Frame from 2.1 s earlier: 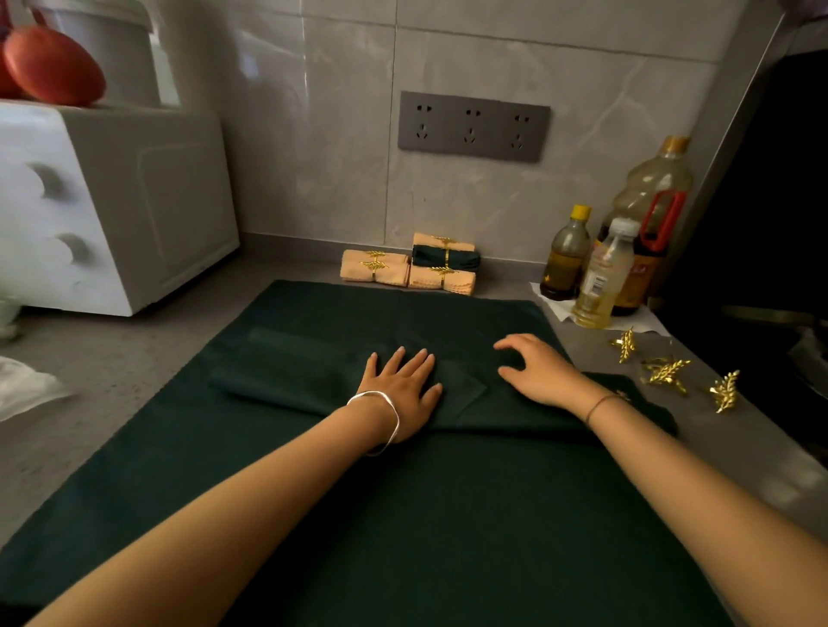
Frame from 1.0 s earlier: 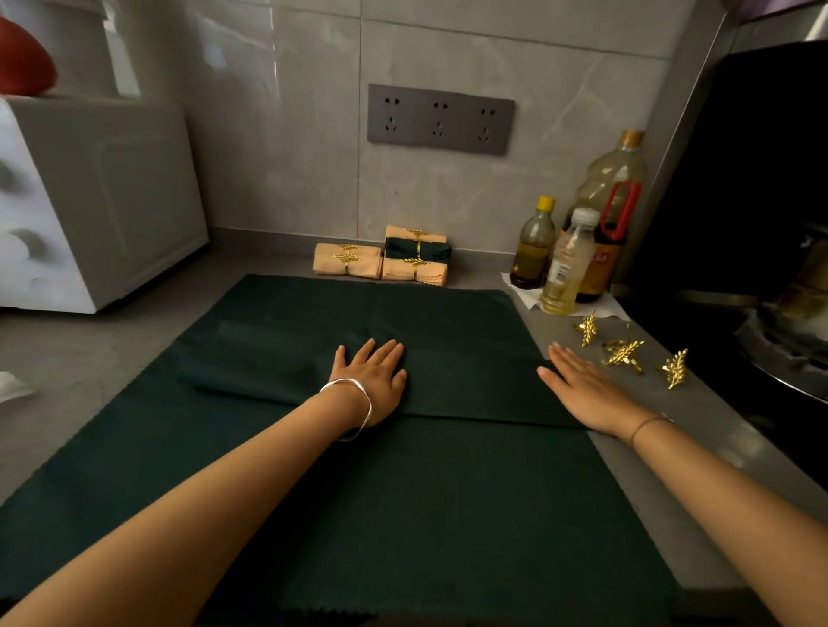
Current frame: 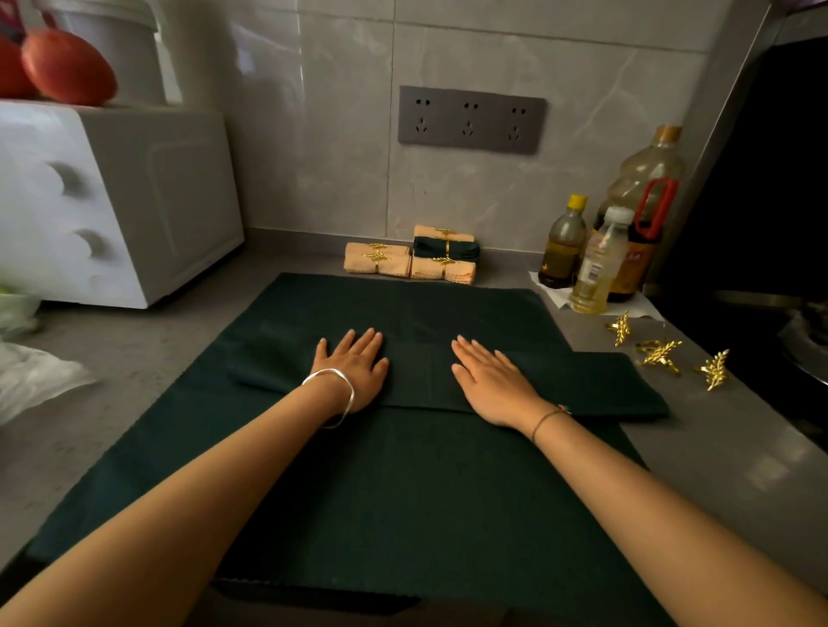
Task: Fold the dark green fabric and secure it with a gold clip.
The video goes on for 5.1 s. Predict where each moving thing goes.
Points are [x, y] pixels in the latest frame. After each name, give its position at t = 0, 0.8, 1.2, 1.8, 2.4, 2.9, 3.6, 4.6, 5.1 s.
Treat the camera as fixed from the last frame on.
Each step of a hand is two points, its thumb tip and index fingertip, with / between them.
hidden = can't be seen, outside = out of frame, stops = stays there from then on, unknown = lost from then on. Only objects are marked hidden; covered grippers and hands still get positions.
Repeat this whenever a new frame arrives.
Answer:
dark green cloth napkin: [427, 376] [430, 373] [439, 364] [416, 389] [459, 413] [460, 425] [464, 341] [482, 365] [480, 361]
left hand: [386, 355]/[379, 328] [405, 333]/[398, 323] [427, 351]/[412, 336] [392, 373]/[381, 372] [435, 396]/[433, 360] [482, 394]/[494, 392] [430, 345]/[416, 372] [444, 366]/[437, 391] [445, 336]/[440, 344]
right hand: [453, 362]/[451, 337] [451, 363]/[451, 337] [415, 399]/[411, 380] [461, 415]/[445, 410] [514, 474]/[480, 441] [508, 437]/[492, 431] [499, 322]/[504, 314] [518, 368]/[525, 399] [513, 345]/[517, 363]

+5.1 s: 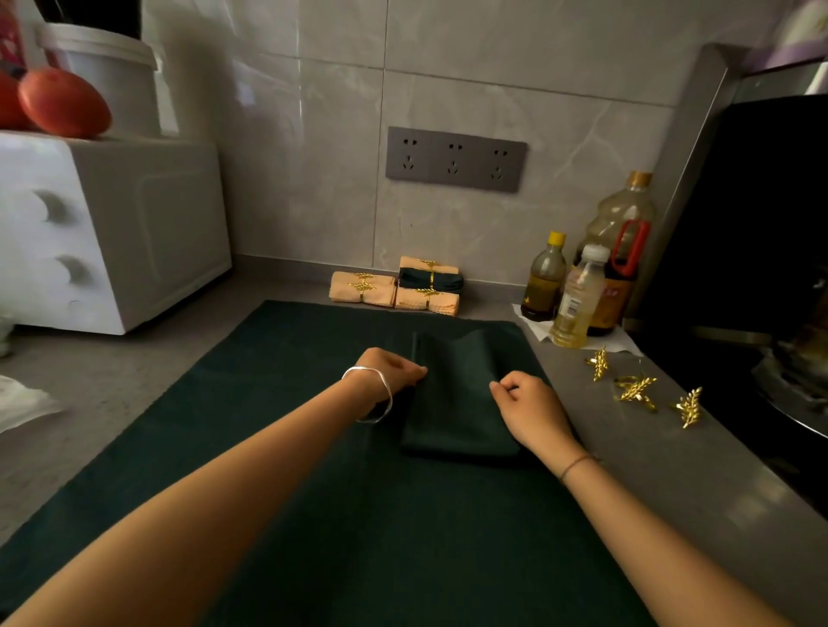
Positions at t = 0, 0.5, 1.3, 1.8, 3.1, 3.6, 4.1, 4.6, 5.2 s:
dark green cloth napkin: [458, 394] [455, 393] [453, 391] [461, 392] [459, 399] [459, 404] [457, 405] [456, 411] [469, 414]
left hand: [423, 369]/[418, 376] [413, 373]/[405, 355] [448, 427]/[449, 389] [448, 463]/[449, 391] [424, 416]/[409, 425] [437, 363]/[436, 370] [442, 371]/[440, 373] [457, 405]/[454, 372] [467, 426]/[469, 388]
right hand: [491, 379]/[495, 398] [488, 379]/[492, 392] [469, 456]/[470, 403] [502, 440]/[473, 402] [499, 423]/[500, 411] [486, 390]/[497, 414] [465, 384]/[469, 355] [464, 392]/[470, 365] [488, 451]/[479, 400]

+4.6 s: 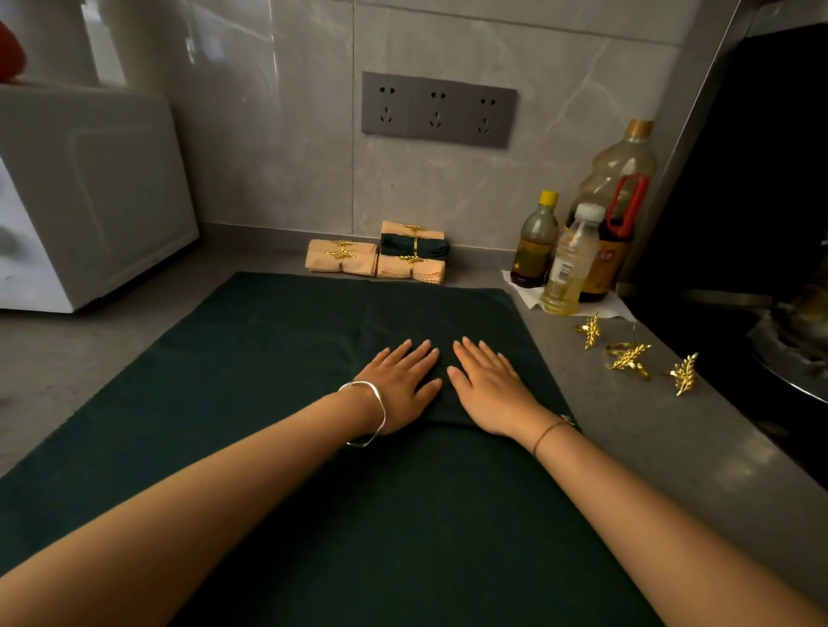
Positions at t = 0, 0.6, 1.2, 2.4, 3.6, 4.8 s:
dark green cloth napkin: [440, 385] [452, 389] [448, 382] [450, 407] [446, 410] [454, 433]
left hand: [439, 379]/[437, 344] [449, 401]/[453, 360] [400, 401]/[427, 364] [426, 381]/[422, 341] [435, 415]/[453, 386] [413, 461]/[418, 444]
right hand: [448, 364]/[455, 336] [472, 428]/[462, 373] [492, 409]/[461, 370] [486, 406]/[496, 407] [453, 431]/[444, 377] [502, 463]/[485, 438]

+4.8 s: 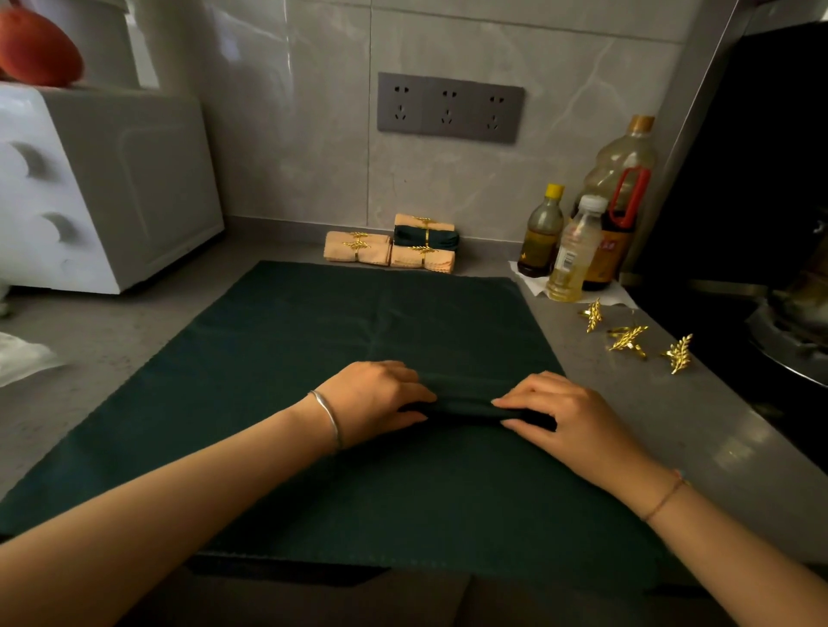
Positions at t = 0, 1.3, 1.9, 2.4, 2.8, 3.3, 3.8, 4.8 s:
dark green cloth napkin: [463, 398] [483, 383] [482, 373] [471, 351] [520, 334] [487, 314] [452, 309] [467, 330]
gold leaf napkin ring: [627, 339] [627, 339] [627, 339] [627, 339] [632, 336] [568, 318] [494, 316] [475, 327]
left hand: [427, 420]/[430, 408] [456, 381]/[471, 365] [475, 378]/[480, 349] [485, 358]/[478, 341] [527, 343]/[518, 329] [493, 323]/[487, 300] [453, 321]/[453, 298] [475, 351]/[481, 321]
right hand: [506, 424]/[491, 403] [498, 378]/[495, 368] [497, 381]/[487, 360] [548, 342]/[539, 321] [618, 340]/[643, 339] [557, 321]/[557, 319] [494, 320]/[500, 308] [489, 345]/[488, 317]

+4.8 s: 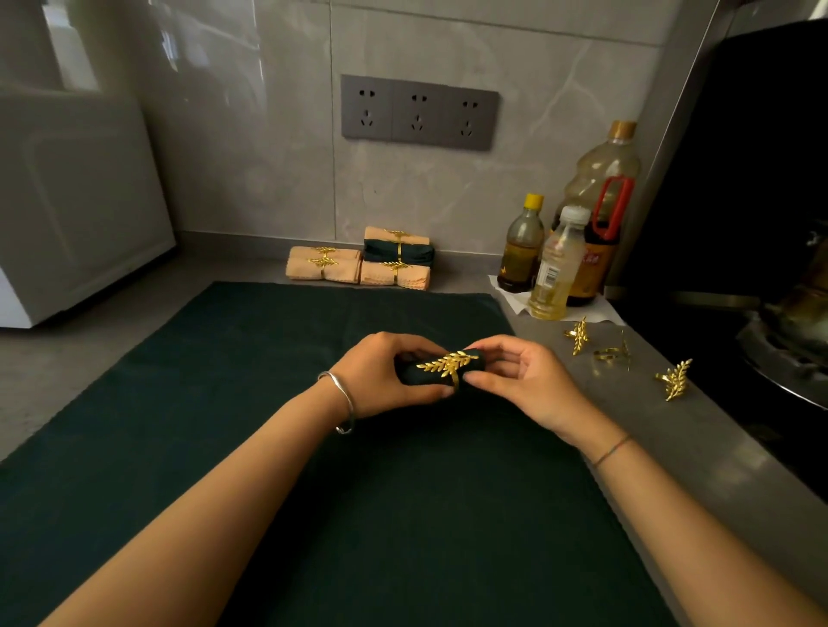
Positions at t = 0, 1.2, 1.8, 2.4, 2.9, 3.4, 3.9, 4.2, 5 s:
dark green cloth napkin: [437, 368] [438, 380] [436, 379] [430, 360] [335, 228] [330, 237] stops
gold leaf napkin ring: [446, 365] [438, 375] [447, 375] [430, 352] [333, 224] [328, 232] stops
left hand: [449, 389]/[455, 353] [419, 397]/[422, 360] [420, 399]/[422, 361] [379, 345]/[380, 328] [284, 242]/[300, 222] [298, 241]/[303, 226] [361, 285]/[335, 255] [380, 366]/[358, 319] outside/[374, 490]
right hand: [465, 380]/[464, 348] [441, 400]/[436, 348] [436, 399]/[433, 356] [481, 358]/[487, 343] [374, 234]/[375, 210] [359, 237]/[361, 218] [378, 271]/[381, 238] [404, 342]/[414, 312] outside/[399, 567]

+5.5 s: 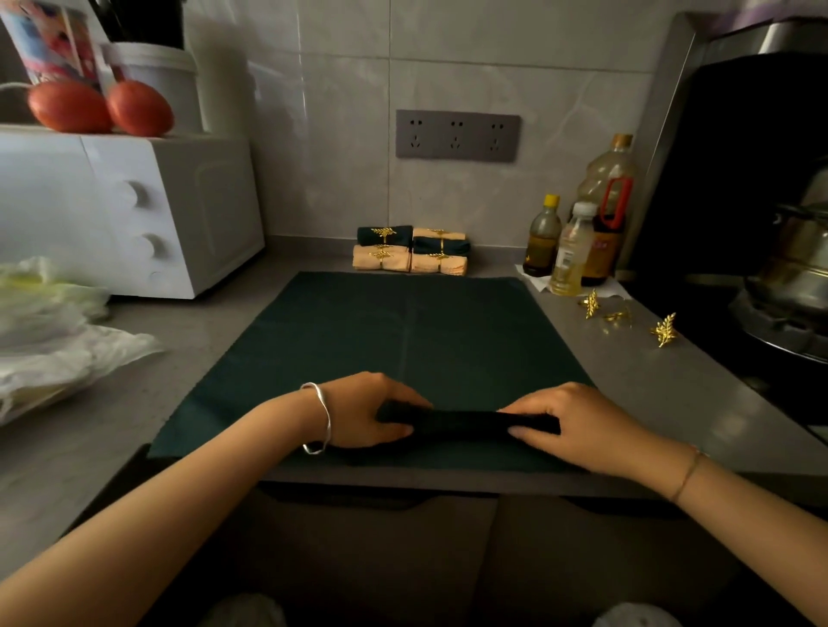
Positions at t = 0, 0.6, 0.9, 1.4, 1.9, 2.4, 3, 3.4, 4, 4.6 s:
dark green cloth napkin: [414, 362] [425, 356] [425, 370] [425, 346] [421, 344] [428, 337] [416, 337] [422, 338] [418, 335] [419, 332]
left hand: [414, 424]/[441, 402] [353, 366]/[340, 366] [349, 353]/[339, 361] [354, 300]/[347, 296] [354, 294]/[351, 290] [406, 325]/[402, 305] [410, 345]/[404, 321] [401, 347]/[390, 319] [335, 344]/[318, 319] [375, 378]/[383, 339]
right hand: [506, 427]/[484, 409] [559, 382]/[581, 390] [569, 355]/[581, 362] [499, 298]/[498, 299] [490, 299]/[491, 296] [468, 303]/[466, 292] [418, 344]/[413, 323] [465, 345]/[464, 323] [522, 346]/[527, 322] [500, 371]/[471, 336]

